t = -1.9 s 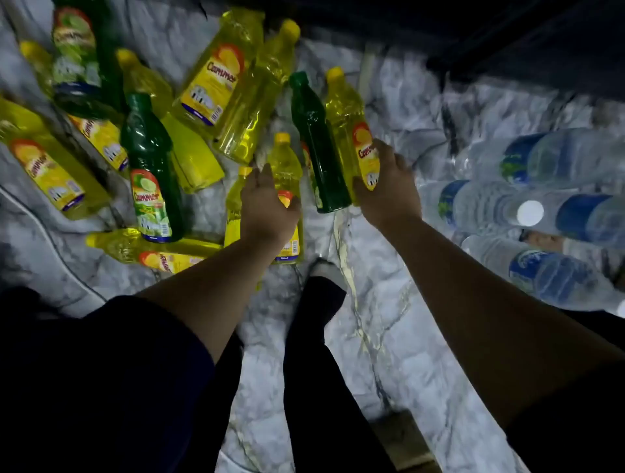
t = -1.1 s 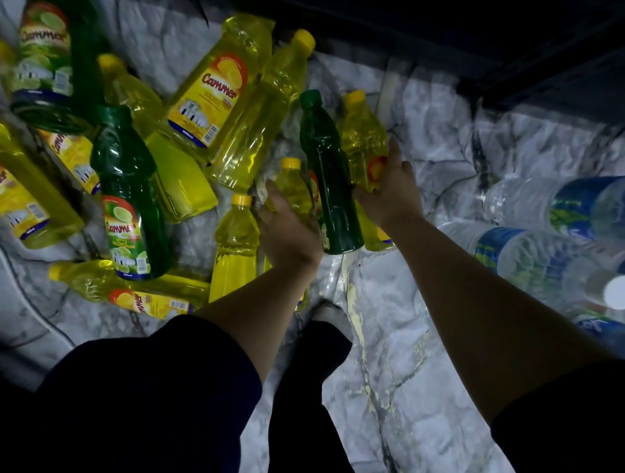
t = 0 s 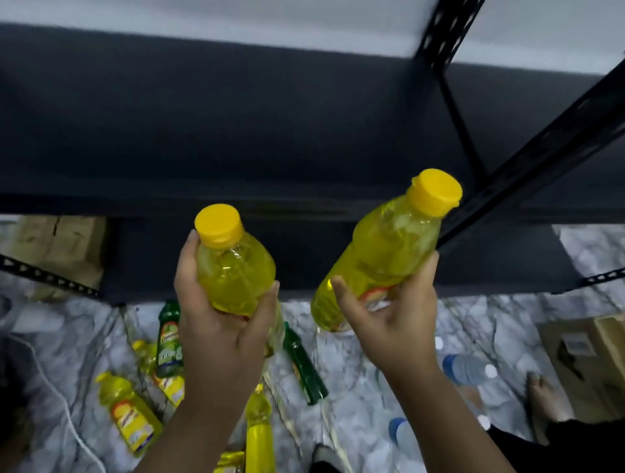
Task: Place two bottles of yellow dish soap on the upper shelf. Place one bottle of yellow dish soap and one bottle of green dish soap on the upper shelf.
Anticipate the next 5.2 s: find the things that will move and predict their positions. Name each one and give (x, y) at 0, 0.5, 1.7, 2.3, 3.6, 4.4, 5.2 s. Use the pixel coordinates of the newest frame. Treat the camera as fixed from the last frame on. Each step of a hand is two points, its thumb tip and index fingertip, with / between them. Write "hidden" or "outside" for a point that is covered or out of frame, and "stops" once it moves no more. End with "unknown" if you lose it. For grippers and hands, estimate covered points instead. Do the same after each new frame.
yellow dish soap bottle: (239, 283) (266, 81) outside outside (346, 21) stops
yellow dish soap bottle: (383, 254) (426, 78) (412, 13) (413, 0) (399, 25) stops
yellow dish soap bottle: (263, 336) (263, 336) (263, 336) (263, 336) (263, 336) (263, 336) (277, 338)
left hand: (273, 288)/(199, 237) (311, 71)/outside outside (364, 46)/(326, 2) (341, 150)/(289, 99) (267, 383)/(248, 347) (284, 350)/(279, 341)
right hand: (341, 280)/(390, 245) (386, 61)/(469, 25) outside (392, 41)/(450, 3) (366, 131)/(397, 80) (303, 388)/(321, 353) (300, 367)/(315, 356)

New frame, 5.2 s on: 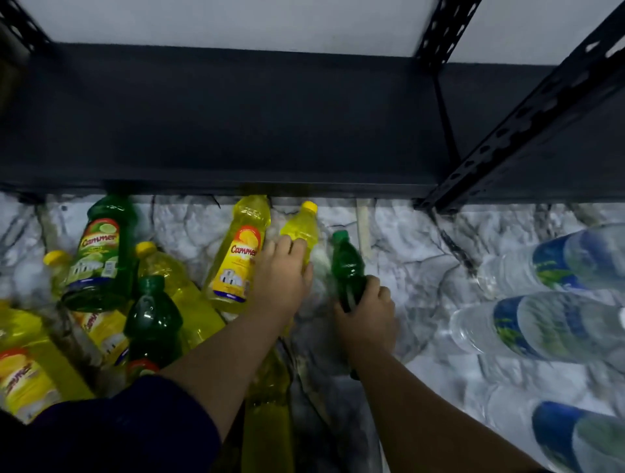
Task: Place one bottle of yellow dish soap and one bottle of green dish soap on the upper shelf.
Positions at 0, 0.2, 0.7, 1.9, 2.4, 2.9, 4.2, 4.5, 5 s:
yellow dish soap bottle: (295, 258) (322, 272) (319, 272) (324, 275) (347, 214) hidden hidden hidden hidden
green dish soap bottle: (351, 293) (372, 300) (373, 314) (401, 303) (445, 231) hidden hidden hidden hidden
left hand: (308, 269)/(298, 253) (333, 280)/(316, 246) (338, 268)/(302, 227) (341, 269)/(316, 224) (359, 213)/(319, 158) unknown
right hand: (336, 300)/(363, 284) (356, 296)/(393, 283) (366, 308)/(384, 296) (387, 295)/(419, 257) (418, 213)/(493, 176) unknown

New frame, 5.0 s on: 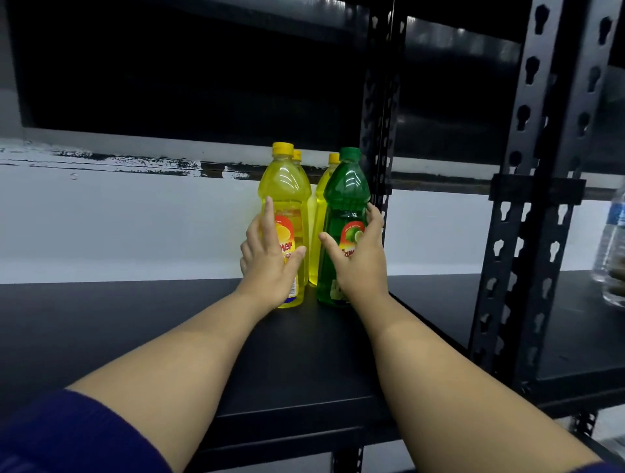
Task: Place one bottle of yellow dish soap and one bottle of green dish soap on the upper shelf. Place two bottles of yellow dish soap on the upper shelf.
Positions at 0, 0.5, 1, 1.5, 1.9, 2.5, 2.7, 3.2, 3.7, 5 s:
yellow dish soap bottle: (284, 226) (293, 226) (297, 227) (296, 228) (293, 218) stops
green dish soap bottle: (345, 227) (345, 227) (343, 226) (346, 230) (353, 214) stops
left hand: (302, 245)/(267, 197) (308, 253)/(268, 193) (311, 257)/(274, 195) (315, 282)/(273, 232) (288, 451)/(233, 338) outside outside outside outside unknown
right hand: (323, 233)/(370, 202) (323, 238)/(366, 206) (324, 239)/(365, 207) (325, 259)/(379, 227) (299, 428)/(332, 311) outside outside unknown

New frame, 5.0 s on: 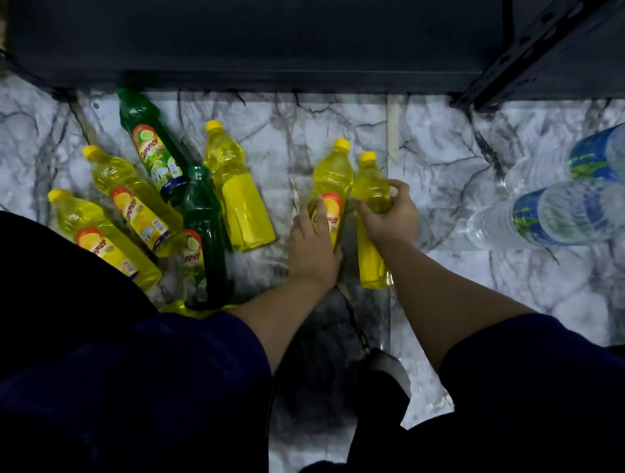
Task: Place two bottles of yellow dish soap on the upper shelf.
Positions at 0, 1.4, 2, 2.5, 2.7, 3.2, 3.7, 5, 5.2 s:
yellow dish soap bottle: (329, 203) (326, 205) (319, 169) hidden hidden hidden hidden hidden hidden
yellow dish soap bottle: (372, 220) (415, 218) (530, 105) hidden hidden hidden hidden hidden hidden
left hand: (343, 247)/(312, 200) (348, 182)/(318, 144) (348, 128)/(298, 69) unknown
right hand: (355, 198)/(382, 185) (394, 194)/(441, 168) (421, 91)/(517, 17) unknown

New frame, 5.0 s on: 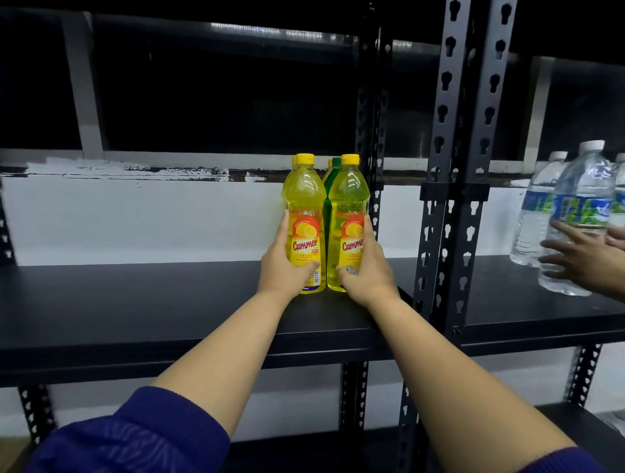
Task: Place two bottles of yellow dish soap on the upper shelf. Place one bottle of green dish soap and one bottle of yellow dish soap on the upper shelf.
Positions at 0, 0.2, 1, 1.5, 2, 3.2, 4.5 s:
yellow dish soap bottle: (305, 224) (303, 224) (319, 234) stops
yellow dish soap bottle: (348, 224) (344, 224) (358, 233) stops
left hand: (316, 261)/(285, 211) (315, 261)/(284, 212) (250, 354)/(209, 293) outside outside outside outside
right hand: (341, 267)/(368, 216) (340, 269)/(365, 216) (272, 365)/(301, 297) outside outside outside outside

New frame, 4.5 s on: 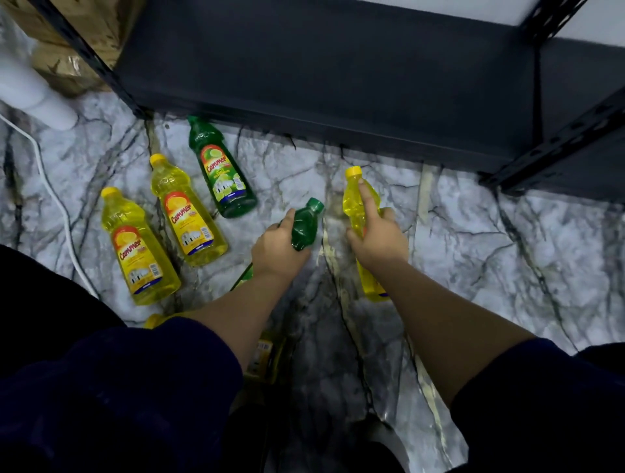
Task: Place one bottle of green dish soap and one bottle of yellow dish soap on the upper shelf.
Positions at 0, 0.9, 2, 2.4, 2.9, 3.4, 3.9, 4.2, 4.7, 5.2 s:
left hand: (307, 245)/(288, 206) outside unknown

